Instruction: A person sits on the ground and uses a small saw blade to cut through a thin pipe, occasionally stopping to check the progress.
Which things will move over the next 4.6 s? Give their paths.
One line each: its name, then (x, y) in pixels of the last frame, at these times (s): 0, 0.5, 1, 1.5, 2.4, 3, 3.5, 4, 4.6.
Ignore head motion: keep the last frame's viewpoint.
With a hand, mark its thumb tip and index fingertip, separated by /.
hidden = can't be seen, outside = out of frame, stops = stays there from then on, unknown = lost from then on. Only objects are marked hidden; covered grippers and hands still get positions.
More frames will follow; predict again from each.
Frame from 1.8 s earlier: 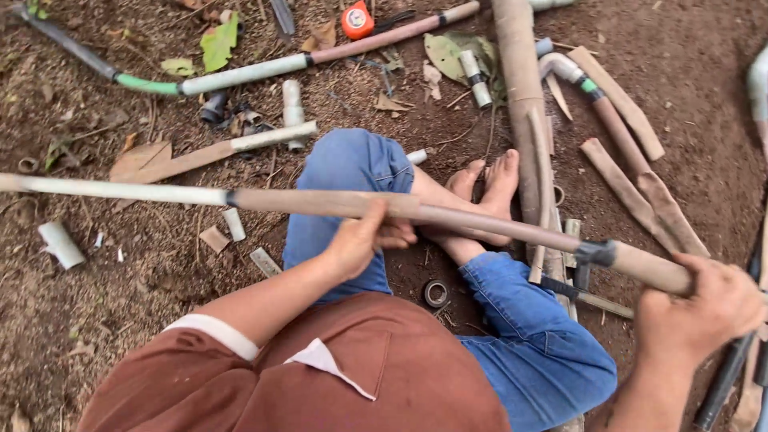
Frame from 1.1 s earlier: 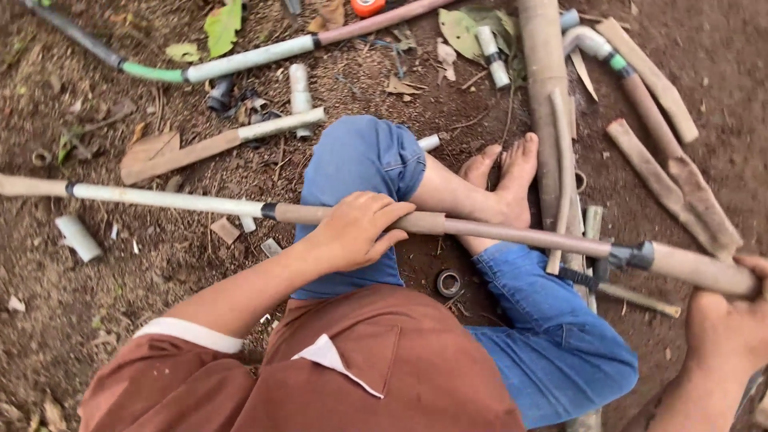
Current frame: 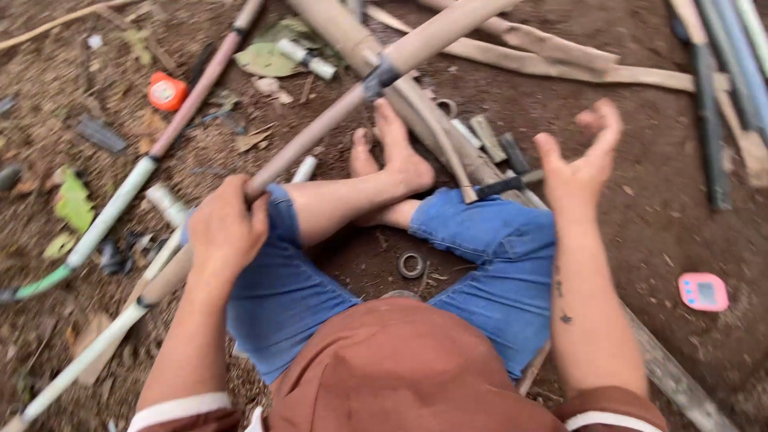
long white pipe with tan ends: (96, 350) (133, 331) (70, 348) (46, 336) (58, 336) (78, 314) (76, 317) (20, 260) outside
pinkish pipe with black tape and bent tan end: (379, 79) (372, 99) (394, 101) (412, 132) (418, 127) (380, 101) (364, 107) (338, 4) (713, 127)
small saw blade with black handle: (522, 180) (551, 186) (549, 183) (554, 180) (556, 180) (559, 166) (539, 158) (544, 155) (527, 158)
left hand: (260, 198)/(244, 188) (271, 196)/(249, 185) (288, 193)/(277, 182) (298, 194)/(280, 188) (298, 197)/(287, 192) (253, 192)/(253, 185) (251, 182)/(243, 189) (179, 115)/(162, 116) outside
right hand: (539, 141)/(598, 108) (491, 206)/(499, 194) (497, 200)/(509, 189) (504, 194)/(520, 185) (498, 181)/(536, 169) (501, 196)/(532, 171) (511, 189)/(553, 167) (514, 186)/(553, 168) (482, 182)/(522, 159)

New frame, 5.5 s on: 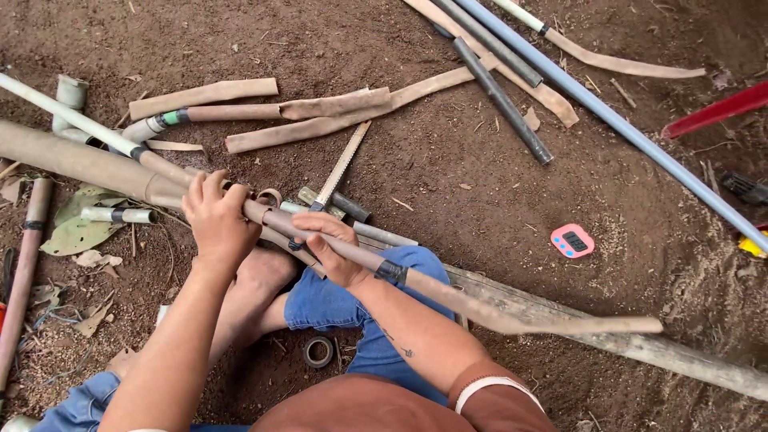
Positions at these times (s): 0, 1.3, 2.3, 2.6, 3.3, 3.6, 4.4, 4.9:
long white pipe with tan ends: (82, 122) (134, 142) (126, 171) (116, 173) (127, 174) (125, 174) (116, 168) (111, 167)
pinkish pipe with black tape and bent tan end: (391, 274) (317, 152) (373, 109) (338, 102) outside stops
short flattened tan pipe: (204, 94) (204, 94) (204, 94) (204, 94) (204, 94) (204, 94) (204, 94) (213, 78)
left hand: (261, 204)/(245, 196) (284, 271)/(287, 247) (276, 264)/(276, 258) (284, 264)/(283, 257) (287, 269)/(291, 263) (282, 270)/(287, 263) (290, 263)/(299, 257) (288, 258)/(301, 252)
right hand: (313, 237)/(295, 223) (349, 291)/(345, 278) (397, 239)/(404, 209) (404, 235)/(405, 201) (356, 169)/(351, 153) (309, 174)/(304, 161) (298, 93)/(301, 62) (289, 86)/(295, 64)

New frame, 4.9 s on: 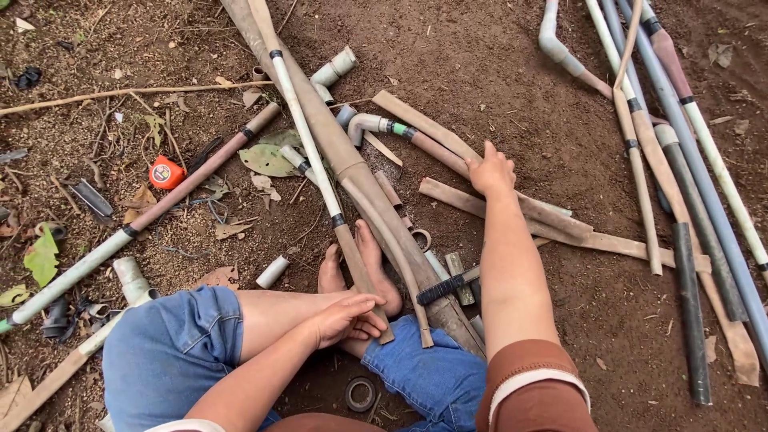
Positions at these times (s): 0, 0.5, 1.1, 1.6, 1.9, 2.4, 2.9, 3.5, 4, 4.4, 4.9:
long white pipe with tan ends: (308, 142) (323, 144) (297, 151) (289, 169) (313, 159) (575, 223) (582, 188) stops
small saw blade with black handle: (473, 275) (473, 275) (473, 275) (473, 275) (473, 275) (473, 275) (473, 275) (470, 284) (492, 311) (434, 304) (399, 288)
short flattened tan pipe: (432, 128) (488, 147) (443, 257) (423, 267) (421, 266) (402, 263) (362, 318) (299, 278) (201, 247) (232, 269) (243, 274)
left hand: (371, 301)/(381, 300) (378, 302)/(388, 302) (308, 250)/(306, 250) (342, 236)/(315, 222) (347, 221)/(341, 205) (477, 292)/(492, 241) (311, 325)/(316, 280) (310, 276)/(315, 262) (205, 251)/(195, 230) (255, 273)/(248, 256) (288, 269)/(287, 258)
right hand: (470, 160)/(486, 144) (498, 184)/(498, 188) (411, 293)/(424, 279) (393, 295)/(404, 282) (399, 302)/(411, 287) (406, 303)/(412, 286) (415, 296)/(415, 291) (443, 284)/(481, 279) (491, 316)/(486, 315) (429, 311)/(448, 283) (406, 324)/(423, 304)

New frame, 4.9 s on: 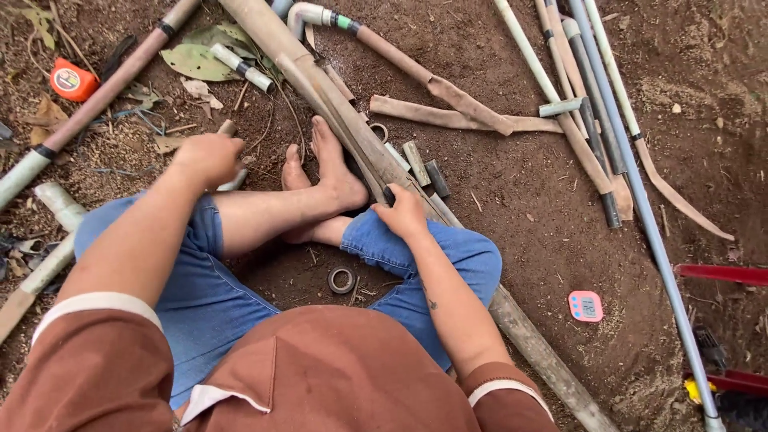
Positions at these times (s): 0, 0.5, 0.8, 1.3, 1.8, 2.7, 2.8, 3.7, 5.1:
small saw blade with black handle: (367, 166) (378, 213) (398, 208) (347, 216) (393, 209) (382, 146) (381, 152) (378, 144) (383, 151)
thin curved tan pipe: (337, 126) (262, 187) (131, 198) (127, 208) (278, 187) (281, 146) (281, 143) (273, 133) (276, 133)
left hand: (241, 168)/(236, 158) (344, 230)/(338, 205) (267, 157)/(262, 129) (287, 166)/(273, 159) (383, 176)/(370, 161) (378, 158)/(363, 154) stops
right hand: (373, 208)/(385, 190) (368, 217)/(363, 206) (403, 221)/(394, 204) (375, 262)/(367, 238) (408, 257)/(407, 236) (393, 198)/(394, 166) stops

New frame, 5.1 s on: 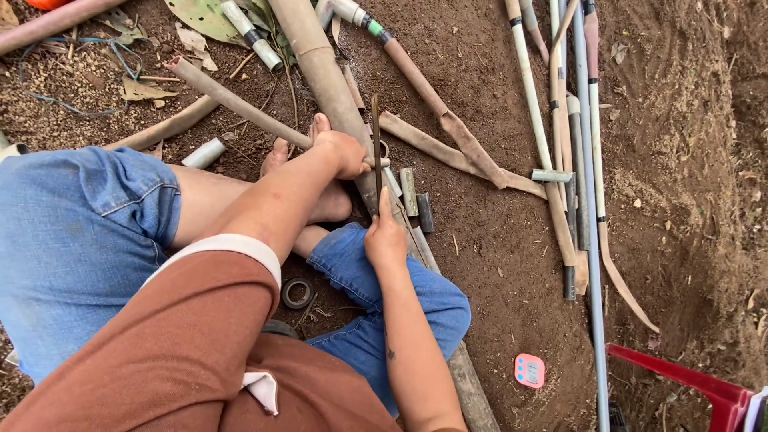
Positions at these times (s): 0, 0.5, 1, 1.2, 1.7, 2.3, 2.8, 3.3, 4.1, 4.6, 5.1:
small saw blade with black handle: (378, 168) (376, 166) (377, 175) (376, 157) (376, 163) (374, 158) (374, 167) (389, 170) stops
thin curved tan pipe: (276, 127) (278, 134) (279, 139) (280, 138) (280, 134) (278, 139) (275, 144) (300, 166) (302, 140) (312, 143) (314, 153)
left hand: (369, 173)/(350, 167) (369, 176)/(355, 167) (367, 177)/(356, 168) (368, 180)/(356, 170) (369, 180)/(355, 170) (366, 178)/(352, 168) (360, 167)/(350, 153) (310, 170)/(296, 151) (316, 145)/(302, 137) (318, 149)/(302, 143) (321, 161)/(302, 156)
right hand: (374, 219)/(383, 186) (375, 217)/(385, 185) (377, 221)/(386, 190) (376, 205)/(385, 173) (381, 215)/(389, 183) (379, 211)/(387, 180) (379, 221)/(385, 187) (391, 218)/(402, 187) (394, 217)/(405, 196) (391, 217)/(401, 201) (388, 218)/(402, 198)

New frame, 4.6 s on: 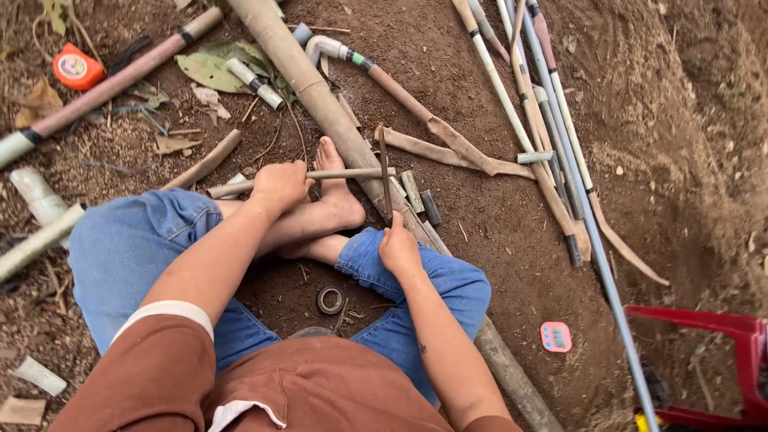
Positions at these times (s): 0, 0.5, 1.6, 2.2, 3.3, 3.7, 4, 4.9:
small saw blade with black handle: (385, 186) (381, 182) (385, 198) (363, 204) (319, 218) (305, 204) (300, 206) (297, 196)
thin curved tan pipe: (302, 176) (305, 184) (307, 185) (158, 189) (178, 239) (152, 227) (151, 221) (154, 232)
left hand: (309, 180)/(293, 178) (313, 189)/(296, 189) (352, 198)/(337, 181) (258, 176)/(251, 162) (269, 208)/(252, 202) (271, 183)/(259, 178) (256, 171)/(248, 172) (256, 176)/(251, 178)
right hand: (388, 229)/(395, 212) (385, 231)/(395, 210) (383, 249)/(387, 241) (378, 287)/(374, 260) (358, 317)/(343, 292) (336, 266)/(319, 261) (329, 272)/(330, 246) (324, 257)/(323, 257)

